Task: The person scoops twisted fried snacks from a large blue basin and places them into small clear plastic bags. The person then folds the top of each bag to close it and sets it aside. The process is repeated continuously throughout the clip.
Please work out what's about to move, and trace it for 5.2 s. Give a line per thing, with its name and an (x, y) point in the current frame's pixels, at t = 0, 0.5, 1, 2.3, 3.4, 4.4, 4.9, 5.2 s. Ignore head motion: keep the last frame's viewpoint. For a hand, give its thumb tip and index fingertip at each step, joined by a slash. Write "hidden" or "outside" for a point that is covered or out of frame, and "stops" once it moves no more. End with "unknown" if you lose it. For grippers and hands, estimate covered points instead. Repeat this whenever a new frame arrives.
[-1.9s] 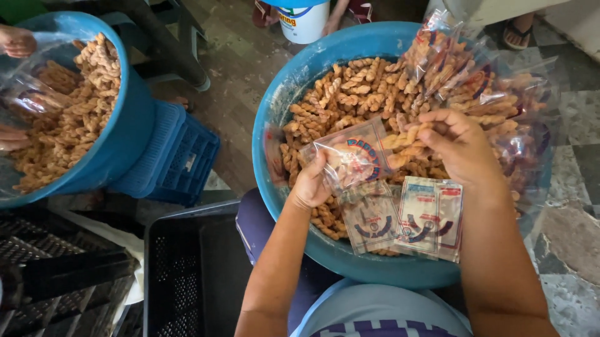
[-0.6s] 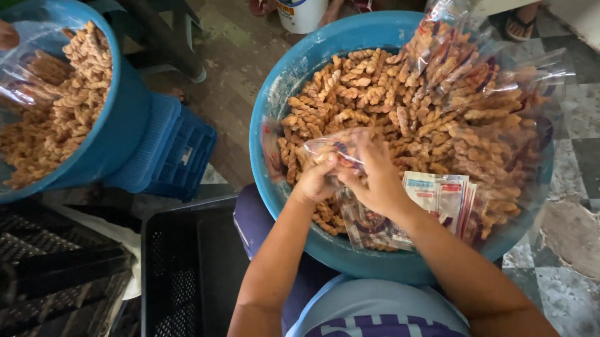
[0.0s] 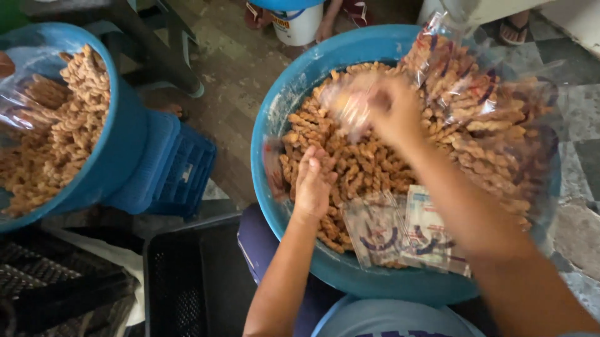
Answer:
clear printed plastic snack bag: (354, 101) (415, 50) (409, 59) stops
clear printed plastic snack bag: (375, 231) (375, 231) (384, 241) (375, 178) (258, 145) (318, 153) (368, 160) (365, 162)
pair of twisted fried snacks: hidden hidden hidden hidden hidden (373, 177) (433, 183) (437, 181)
left hand: (313, 160)/(313, 149) (344, 168)/(338, 154) (360, 216)/(357, 197) (364, 181)/(345, 164) (248, 161)/(261, 160) (305, 164)/(312, 161) (377, 178)/(376, 171) (380, 183)/(378, 173)
right hand: (364, 101)/(372, 97) (422, 60)/(433, 23) (368, 214)/(366, 182) (396, 166)/(397, 165) (312, 182)/(311, 164) (386, 169)/(381, 164) (459, 183)/(456, 181) (461, 181)/(459, 177)

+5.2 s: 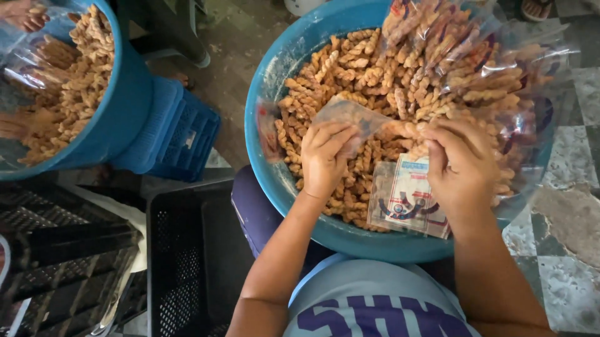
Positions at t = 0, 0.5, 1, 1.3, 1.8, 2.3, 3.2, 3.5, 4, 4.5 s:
clear printed plastic snack bag: (349, 122) (362, 144) (378, 146) (374, 147) (361, 115) (276, 100) (295, 106) (307, 119) (317, 140) (321, 137)
pair of twisted fried snacks: (406, 132) (378, 141) (398, 139) (377, 135) (352, 130) (284, 113) (297, 118) hidden hidden hidden
pair of twisted fried snacks: hidden hidden hidden hidden hidden hidden (325, 163) (385, 120) (340, 139) (331, 137)
left hand: (356, 137)/(355, 128) (364, 143)/(373, 131) (374, 147)/(379, 135) (375, 142)/(382, 137) (345, 136)/(344, 122) (279, 121)/(280, 113) (296, 130)/(299, 121) (305, 143)/(302, 148) (317, 150)/(324, 136) (315, 146)/(325, 137)
right hand: (428, 132)/(427, 128) (391, 143)/(385, 134) (405, 129)/(412, 128) (382, 141)/(383, 140) (386, 115)/(393, 114) (314, 168)/(307, 154) (341, 162)/(334, 158) (412, 117)/(411, 107) (357, 135)/(356, 127) (352, 129)/(373, 121)

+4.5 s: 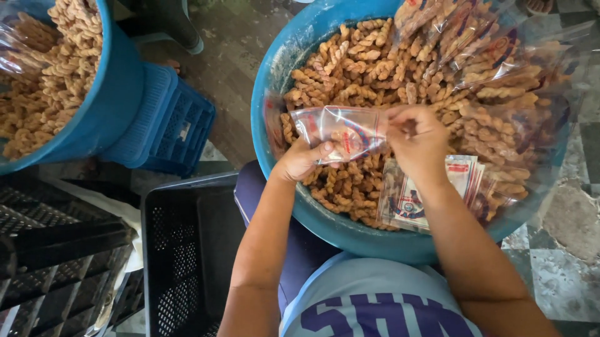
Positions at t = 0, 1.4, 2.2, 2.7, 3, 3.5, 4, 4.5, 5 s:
clear printed plastic snack bag: (341, 133) (344, 135) (304, 102) (291, 97) (304, 100) (327, 112) (334, 124) (326, 126) (340, 133)
pair of twisted fried snacks: (354, 134) (342, 133) (302, 109) (289, 105) (302, 107) hidden hidden hidden hidden
pair of twisted fried snacks: hidden hidden hidden hidden hidden (414, 77) (399, 97) (368, 105) (360, 121)
left hand: (335, 142)/(343, 133) (343, 145)/(345, 137) (281, 118)/(303, 105) (270, 117)/(294, 100) (284, 116)/(305, 99) (295, 124)/(329, 110) (307, 123)/(328, 119) (300, 119)/(333, 116) (317, 122)/(344, 127)
right hand: (378, 126)/(401, 118) (379, 116)/(379, 115) (331, 174)/(329, 174) (343, 76)/(326, 55) (330, 68)/(336, 63) (434, 78)/(449, 62) (408, 110)/(423, 113) (380, 121)/(395, 120) (379, 117)/(392, 104)

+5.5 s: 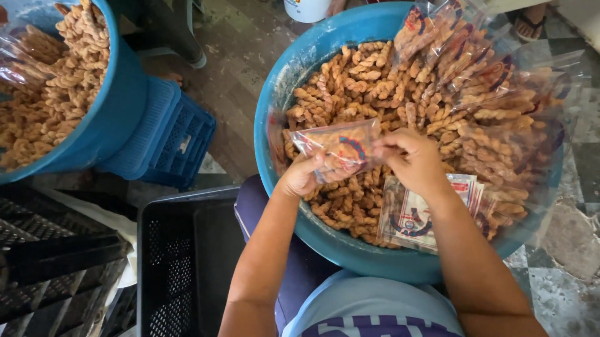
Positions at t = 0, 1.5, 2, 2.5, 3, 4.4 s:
clear printed plastic snack bag: (338, 149) (361, 156) (363, 155) (363, 145) (369, 135) (354, 159)
left hand: (324, 148)/(338, 152) (366, 167)/(361, 140) (360, 177)/(353, 128) (370, 182)/(351, 161) (369, 165)/(351, 151) (361, 186)/(360, 172)
right hand: (377, 151)/(377, 143) (365, 164)/(383, 111) (356, 176)/(371, 137) (368, 165)/(376, 137) (375, 149)/(387, 155) (356, 175)/(354, 157)

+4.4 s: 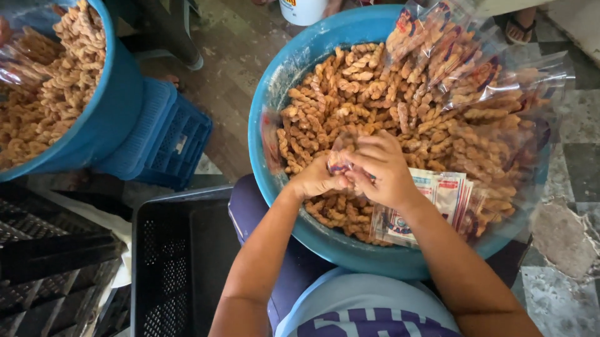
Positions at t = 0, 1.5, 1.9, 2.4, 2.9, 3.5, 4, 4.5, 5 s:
clear printed plastic snack bag: (345, 157) (366, 147) (366, 147) (349, 145) (363, 160) (395, 36) (393, 44) stops
left hand: (352, 184)/(352, 170) (363, 172)/(354, 150) (354, 154)/(338, 128) (353, 154)/(321, 120) (351, 155)/(342, 137) (343, 149)/(317, 118) (349, 158)/(343, 133) (351, 177)/(352, 158) (355, 182)/(360, 165)
right hand: (347, 174)/(345, 156) (368, 156)/(408, 114) (373, 145)/(380, 132) (346, 139)/(341, 120) (363, 167)/(364, 120) (395, 34)/(403, 25) (421, 123)/(427, 110) (429, 196)/(439, 170) (399, 212)/(394, 195)

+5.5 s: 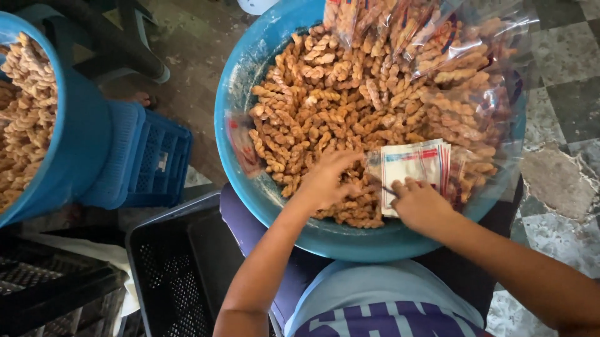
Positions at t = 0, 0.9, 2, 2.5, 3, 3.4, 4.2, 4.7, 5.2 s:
clear printed plastic snack bag: (382, 180) (359, 178) (313, 152) (313, 154) (296, 132) (315, 157) (309, 148) (289, 133) (295, 128)
twisted fried snack: hidden hidden hidden hidden hidden hidden (254, 90) (274, 63) (330, 119)
left hand: (363, 186)/(364, 152) (331, 158)/(321, 120) (308, 154)/(309, 150) (312, 160)/(313, 154) (296, 134)/(292, 131) (310, 158)/(310, 154) (301, 150)/(302, 146) (284, 134)/(285, 132) (291, 134)/(292, 128)
right hand: (397, 207)/(397, 202) (362, 207)/(357, 196) (309, 108)/(310, 91) (292, 96)/(288, 91) (302, 75)/(303, 69) (281, 99)/(276, 97) (272, 98)/(264, 96) (295, 78)/(292, 74) (352, 130)/(355, 134)

